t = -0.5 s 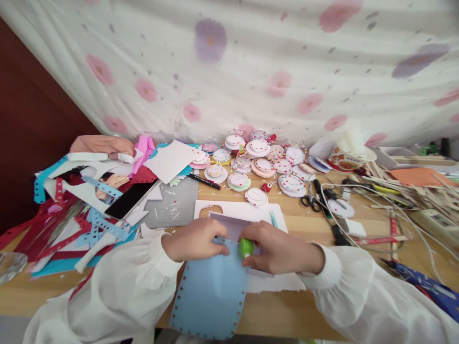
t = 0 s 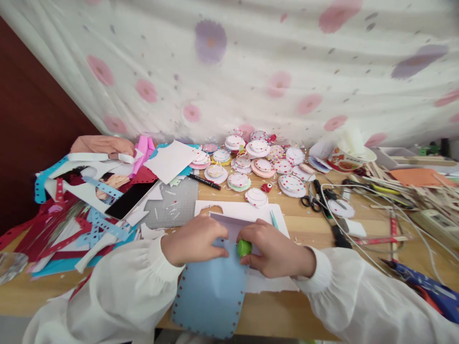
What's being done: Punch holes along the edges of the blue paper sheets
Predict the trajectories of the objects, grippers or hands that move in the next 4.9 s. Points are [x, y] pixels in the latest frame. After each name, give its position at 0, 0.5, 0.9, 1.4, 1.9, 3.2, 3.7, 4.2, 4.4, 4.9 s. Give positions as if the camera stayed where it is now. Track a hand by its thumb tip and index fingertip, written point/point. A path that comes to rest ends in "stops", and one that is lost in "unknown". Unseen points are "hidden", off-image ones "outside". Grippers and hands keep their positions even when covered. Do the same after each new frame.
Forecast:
light blue paper sheet with punched edges: [212, 289] [212, 294] [212, 294] [216, 296] [220, 294] [191, 306] [199, 301] [174, 256] [175, 270] [241, 286]
small green craft punch: [244, 248] [243, 246] [243, 247] [244, 247] [248, 241] [287, 243] [272, 245] [252, 210] [258, 223] [282, 227]
shallow pale lilac box: [234, 230] [234, 230] [234, 230] [234, 230] [234, 230] [234, 230] [221, 220] [190, 203] stops
left hand: [229, 259]/[221, 251] [247, 264]/[238, 242] [247, 263]/[237, 244] [248, 260]/[243, 242] [242, 261]/[246, 235] [199, 258]/[200, 265] [178, 261]/[185, 245] [148, 230]/[150, 226] [153, 242]/[153, 244] [235, 235]/[236, 236]
right hand: [243, 261]/[242, 252] [248, 257]/[239, 248] [247, 256]/[240, 249] [250, 256]/[239, 249] [246, 255]/[237, 238] [284, 250]/[276, 237] [274, 249]/[264, 233] [258, 204]/[235, 216] [253, 225]/[251, 221] [278, 230]/[278, 220]

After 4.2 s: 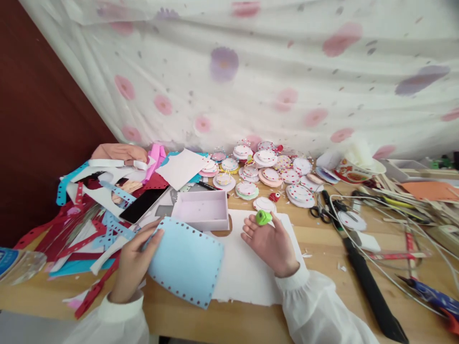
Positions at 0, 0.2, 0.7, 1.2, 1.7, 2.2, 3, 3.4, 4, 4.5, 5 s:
light blue paper sheet with punched edges: [186, 261] [188, 275] [253, 295] [258, 281] [257, 272] [255, 264] [268, 282] [261, 282] [257, 277] [255, 281] [253, 270]
small green craft punch: [263, 218] [268, 232] [291, 237] [300, 236] [303, 232] stops
left hand: [163, 234]/[164, 231] [169, 245]/[167, 248] [246, 242]/[246, 244] [265, 289]/[267, 253] [263, 284]/[268, 247] [257, 267]/[261, 241] [253, 254]/[256, 242] [241, 254]/[245, 248] [238, 249]/[243, 252] [234, 265]/[243, 256] [232, 260]/[246, 244]
right hand: [269, 212]/[246, 223] [263, 233]/[261, 229] [288, 240]/[287, 230] [305, 243]/[295, 227] [292, 249]/[282, 241] [287, 238]/[276, 233] [284, 265]/[277, 255] [270, 248]/[265, 249] [274, 253]/[264, 251] [285, 268]/[266, 254] [266, 266]/[256, 244]

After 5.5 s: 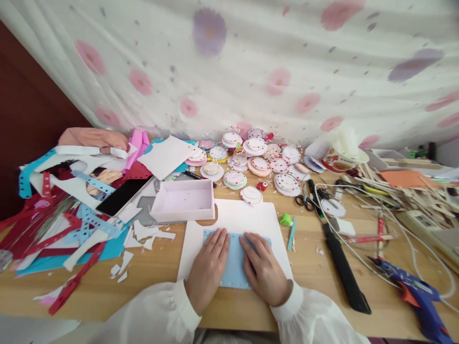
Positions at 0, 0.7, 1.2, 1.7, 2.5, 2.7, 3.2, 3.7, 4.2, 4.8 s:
light blue paper sheet with punched edges: [235, 259] [235, 261] [237, 260] [237, 265] [234, 264] [235, 265] [236, 268] [226, 288] [210, 251] [204, 254]
black utility knife: [344, 267] [344, 267] [344, 267] [344, 267] [344, 267] [344, 267] [340, 261] [346, 253] [319, 261] [278, 274]
left hand: [218, 253]/[231, 237] [224, 250]/[234, 236] [221, 252]/[232, 233] [216, 266]/[225, 236] [226, 271]/[214, 235] [220, 264]/[214, 235] [200, 249]/[199, 248] [207, 231]/[212, 219] [187, 217]/[194, 212] [227, 265]/[236, 243]
right hand: [249, 257]/[239, 240] [248, 256]/[238, 236] [249, 255]/[238, 235] [260, 253]/[254, 236] [257, 258]/[256, 234] [257, 259]/[257, 236] [336, 270]/[349, 255] [345, 265]/[349, 253] [316, 268]/[310, 261] [286, 285]/[274, 262]

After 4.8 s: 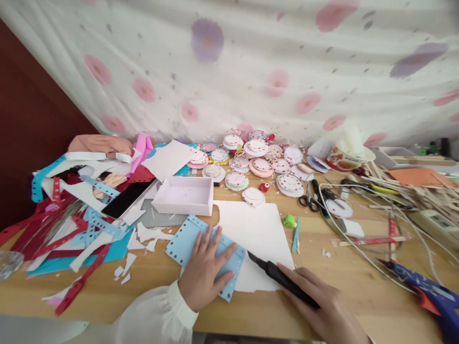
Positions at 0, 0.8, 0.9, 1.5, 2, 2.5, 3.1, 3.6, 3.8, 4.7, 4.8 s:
black utility knife: [283, 278] [273, 286] [273, 282] [275, 281] [274, 277] [276, 278] [276, 277] [277, 276] [277, 275] [273, 278] [272, 276]
left hand: [229, 268]/[238, 245] [231, 247]/[214, 223] [232, 247]/[214, 223] [240, 256]/[214, 227] [240, 256]/[214, 227] [241, 258]/[214, 227] [241, 257]/[215, 227] [242, 258]/[216, 226] [242, 258]/[215, 227] [235, 253]/[215, 227] [239, 255]/[215, 227]
right hand: [291, 289]/[278, 265] [283, 295]/[268, 274] [284, 291]/[270, 271] [287, 288]/[272, 270] [286, 283]/[271, 266] [289, 285]/[274, 268] [290, 282]/[275, 267] [290, 279]/[273, 265] [288, 279]/[273, 265] [284, 282]/[269, 265] [282, 282]/[268, 264]

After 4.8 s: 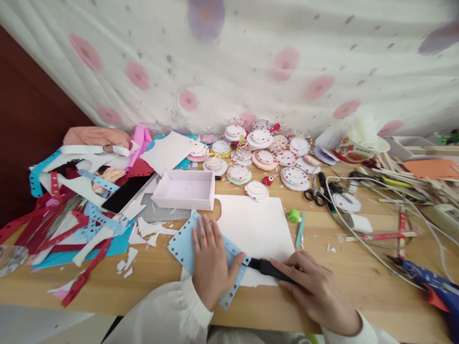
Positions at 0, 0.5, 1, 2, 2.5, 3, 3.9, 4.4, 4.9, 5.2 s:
light blue paper sheet with punched edges: [208, 258] [209, 258] [209, 259] [220, 271] [226, 277] stops
black utility knife: [274, 270] [276, 270] [277, 269] [268, 260] [273, 270] [269, 262] [302, 242] [342, 247] [343, 253] [343, 253]
narrow light blue punched paper strip: hidden hidden hidden hidden hidden hidden [242, 266] [175, 253] [97, 237] [97, 237]
right hand: [285, 277]/[270, 260] [287, 277]/[272, 261] [288, 274]/[273, 259] [274, 264]/[261, 250] [285, 277]/[269, 260] [275, 265]/[262, 249] [301, 252]/[304, 232] [342, 256]/[351, 245] [327, 252]/[324, 239] [238, 282]/[234, 254]

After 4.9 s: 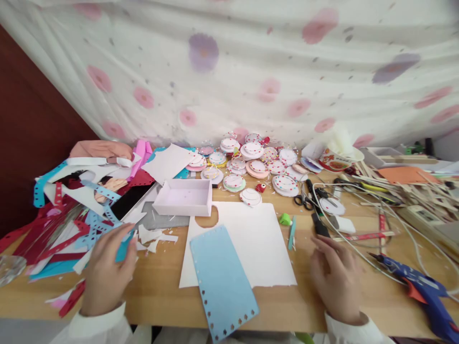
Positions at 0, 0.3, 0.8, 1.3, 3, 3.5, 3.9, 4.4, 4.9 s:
light blue paper sheet with punched edges: [223, 281] [222, 281] [236, 291] [262, 312] [248, 292] [250, 299] [250, 282] [238, 269] [227, 275]
small green craft punch: [285, 220] [285, 220] [285, 220] [285, 220] [285, 220] [285, 220] [285, 220] [284, 218] [271, 201]
shallow pale lilac box: [184, 198] [185, 197] [182, 193] [236, 246] [236, 237] stops
left hand: [136, 239]/[135, 223] [168, 216]/[168, 202] [170, 212]/[171, 210] [213, 257]/[219, 259] unknown
right hand: [315, 250]/[312, 239] [236, 283]/[231, 255] [251, 282]/[243, 272] [281, 272]/[272, 280] [270, 263]/[261, 267] [270, 262]/[261, 267] [273, 252]/[259, 251] [285, 221]/[276, 210] [268, 207]/[263, 195]

